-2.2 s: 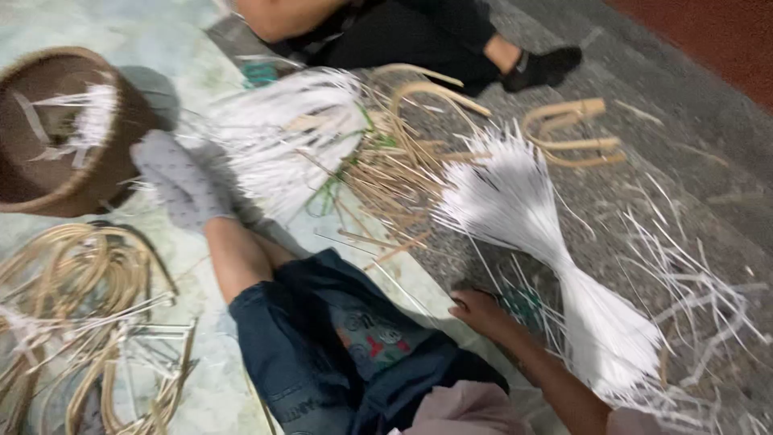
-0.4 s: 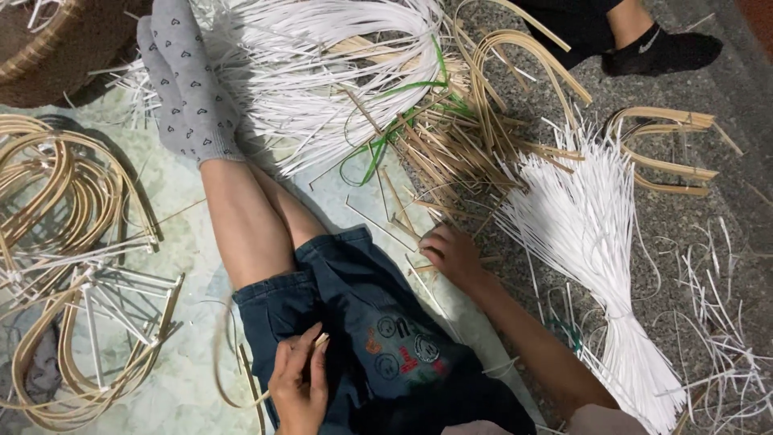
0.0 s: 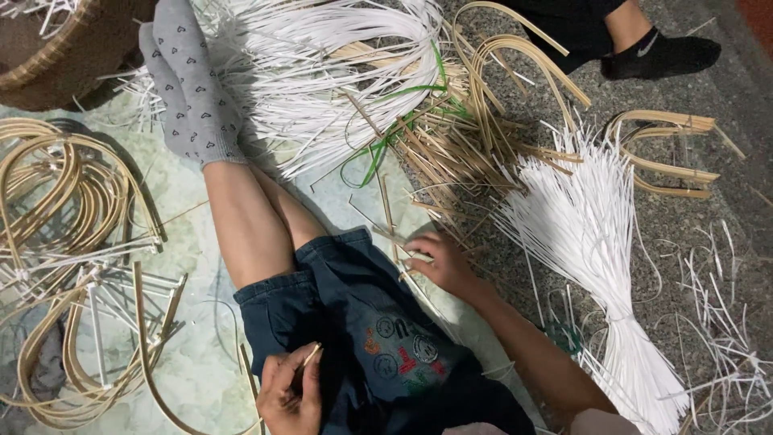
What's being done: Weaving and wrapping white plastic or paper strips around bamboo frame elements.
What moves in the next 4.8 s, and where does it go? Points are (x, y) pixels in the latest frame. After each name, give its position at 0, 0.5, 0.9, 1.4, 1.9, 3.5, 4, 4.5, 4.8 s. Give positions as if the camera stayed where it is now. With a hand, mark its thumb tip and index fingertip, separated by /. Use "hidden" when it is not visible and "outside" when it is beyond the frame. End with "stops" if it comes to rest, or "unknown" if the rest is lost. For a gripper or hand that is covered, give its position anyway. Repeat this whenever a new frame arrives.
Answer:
long curved bamboo strip: (147, 375) (165, 383) (178, 387) (186, 395) (198, 381) hidden outside outside (246, 341)
short straight bamboo stick: (396, 239) (396, 239) (322, 286) (248, 343) (266, 333) hidden outside (118, 384) (159, 323)
left hand: (317, 356)/(310, 345) (318, 362)/(308, 353) (326, 388)/(317, 374) (327, 399)/(315, 382) (329, 398)/(315, 387) unknown
right hand: (409, 259)/(408, 251) (412, 213)/(416, 212) (382, 306)/(374, 301) (341, 383)/(324, 373) (328, 398)/(312, 387) (552, 394)/(556, 385) (560, 377)/(564, 371) (465, 247)/(462, 240) (339, 352)/(337, 350)

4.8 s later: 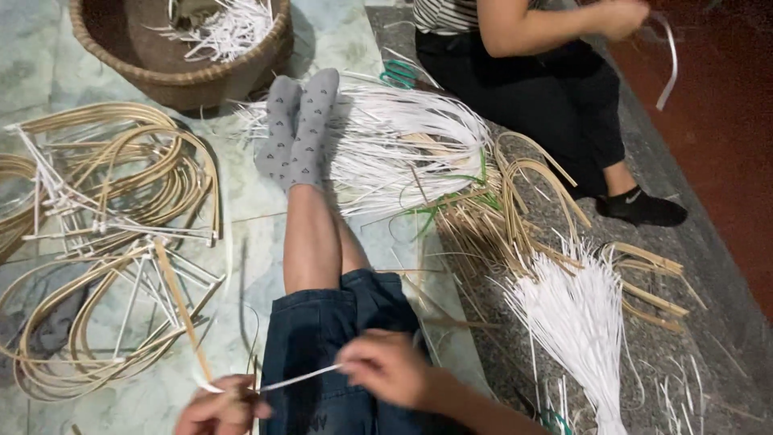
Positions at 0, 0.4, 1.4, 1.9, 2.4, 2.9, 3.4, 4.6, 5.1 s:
long curved bamboo strip: (251, 350) (205, 392) (222, 386) (232, 382) (247, 379) (141, 400) (246, 365) (240, 342) (186, 352)
short straight bamboo stick: (184, 312) (361, 397) (312, 402) (324, 405) (328, 407) (342, 380) (358, 395) hidden hidden
white wrapping strip: (300, 378) (321, 343) (360, 365) (364, 426) (364, 428) (378, 413) (401, 374) (417, 372) (405, 399)
left hand: (235, 402)/(238, 391) (362, 403)/(367, 391) (326, 395)/(324, 377) (340, 400)/(338, 379) (342, 405)/(343, 386) (340, 394)/(346, 369) (385, 393)/(382, 389) (403, 418)/(421, 395) (381, 368)/(385, 350)
right hand: (346, 366)/(344, 364) (480, 357)/(472, 349) (361, 368)/(358, 359) (356, 384)/(354, 375) (357, 388)/(356, 382) (380, 391)/(381, 378) (401, 363)/(400, 353) (405, 336)/(397, 355) outside

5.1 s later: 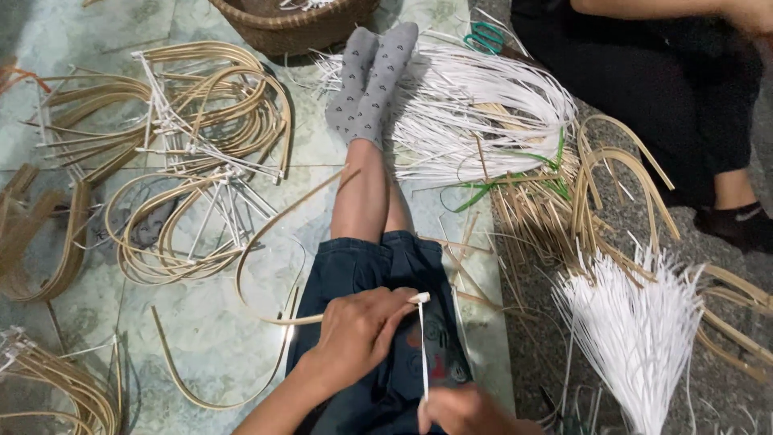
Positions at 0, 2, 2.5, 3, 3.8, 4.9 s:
long curved bamboo strip: (243, 256) hidden hidden (284, 247) (321, 255) (314, 250)
short straight bamboo stick: hidden hidden hidden (186, 249) (353, 269) (366, 273)
white wrapping strip: (424, 353) (396, 318) (426, 342) (357, 310) (335, 347) (358, 276)
right hand: (436, 406)/(437, 415) (403, 310)/(396, 293) (477, 320)/(468, 327) (734, 331)/(727, 317) (364, 339)/(355, 336) (399, 289)/(391, 280)

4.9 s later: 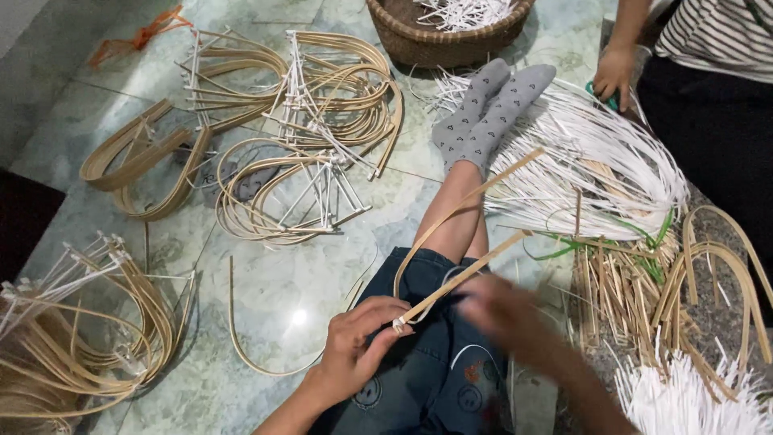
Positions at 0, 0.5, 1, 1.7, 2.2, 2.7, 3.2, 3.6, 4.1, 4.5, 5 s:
short straight bamboo stick: (464, 275) (488, 298) (467, 296) (480, 293) (495, 300) (481, 321) (465, 288) (476, 302) (455, 297) (452, 293) (437, 250)
white wrapping strip: (447, 278) (417, 322) (474, 272) (416, 333) (441, 348) (435, 299) (438, 295) (414, 325) (435, 286) (446, 284) (441, 305)
left hand: (400, 330)/(406, 319) (414, 337)/(414, 320) (399, 322)/(406, 314) (418, 347)/(431, 321) (425, 347)/(444, 316) (416, 340)/(422, 321) (393, 328)/(400, 316) (411, 337)/(412, 323) (400, 325)/(400, 308) (386, 313)/(387, 300) (360, 296)/(365, 281)
right hand: (476, 305)/(470, 294) (425, 310)/(422, 297) (546, 245)/(550, 241) (434, 326)/(428, 323) (456, 361)/(461, 353) (434, 301)/(442, 296) (479, 311)/(467, 296) (427, 327)/(429, 318) (475, 275)/(474, 269) (536, 242)/(538, 221) (544, 220)/(525, 217)

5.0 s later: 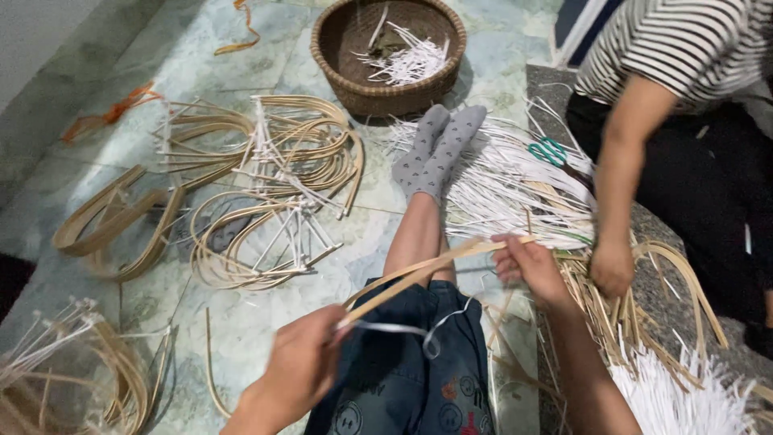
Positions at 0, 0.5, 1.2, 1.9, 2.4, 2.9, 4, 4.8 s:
long curved bamboo strip: (405, 271) (408, 227) (456, 281) (420, 268) (420, 261) (402, 259) (435, 222) (411, 249)
short straight bamboo stick: (408, 280) (459, 254) (463, 357) (454, 315) (448, 325) (452, 326) (491, 269) (473, 321)
white wrapping strip: (417, 332) (431, 307) (442, 329) (430, 361) (427, 357) (422, 387) (447, 309) (465, 356)
left hand: (340, 331)/(344, 316) (394, 308)/(397, 288) (411, 360)/(422, 347) (397, 335)/(404, 321) (387, 338)/(395, 320) (389, 356)/(407, 330) (420, 311)/(439, 291) (419, 337)/(436, 318)
right hand: (510, 247)/(494, 246) (439, 318)/(426, 323) (464, 315)/(456, 321) (454, 401)/(452, 414) (446, 389)/(449, 405) (440, 428)/outside (463, 323)/(453, 317) (487, 356)/(475, 363)

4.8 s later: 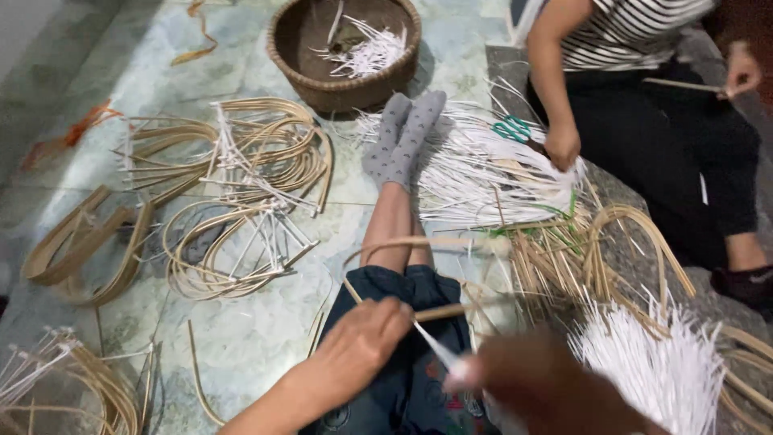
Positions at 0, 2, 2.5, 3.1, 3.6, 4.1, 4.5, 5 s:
long curved bamboo strip: (374, 248) (343, 221) (351, 230) (351, 251) (359, 250) (387, 257) (353, 245) (360, 258)
short straight bamboo stick: (441, 312) (367, 224) (440, 260) (441, 297) (443, 310) (448, 328) (442, 307) (412, 288)
white wrapping strip: (437, 347) (386, 262) (411, 327) (426, 359) (436, 357) (444, 350) (427, 362) (395, 346)
left hand: (390, 334)/(405, 313) (308, 278)/(317, 254) (378, 313)/(397, 278) (388, 331)/(404, 301) (398, 338)/(412, 312) (403, 350)/(414, 319) (402, 329)/(404, 308) (378, 317)/(373, 295)
right hand: (459, 345)/(448, 353) (588, 402)/(581, 389) (434, 364)/(423, 352) (456, 405)/(445, 401) (465, 389)/(461, 388) (474, 360)/(470, 368) (461, 407)/(454, 407) (415, 402)/(420, 420)

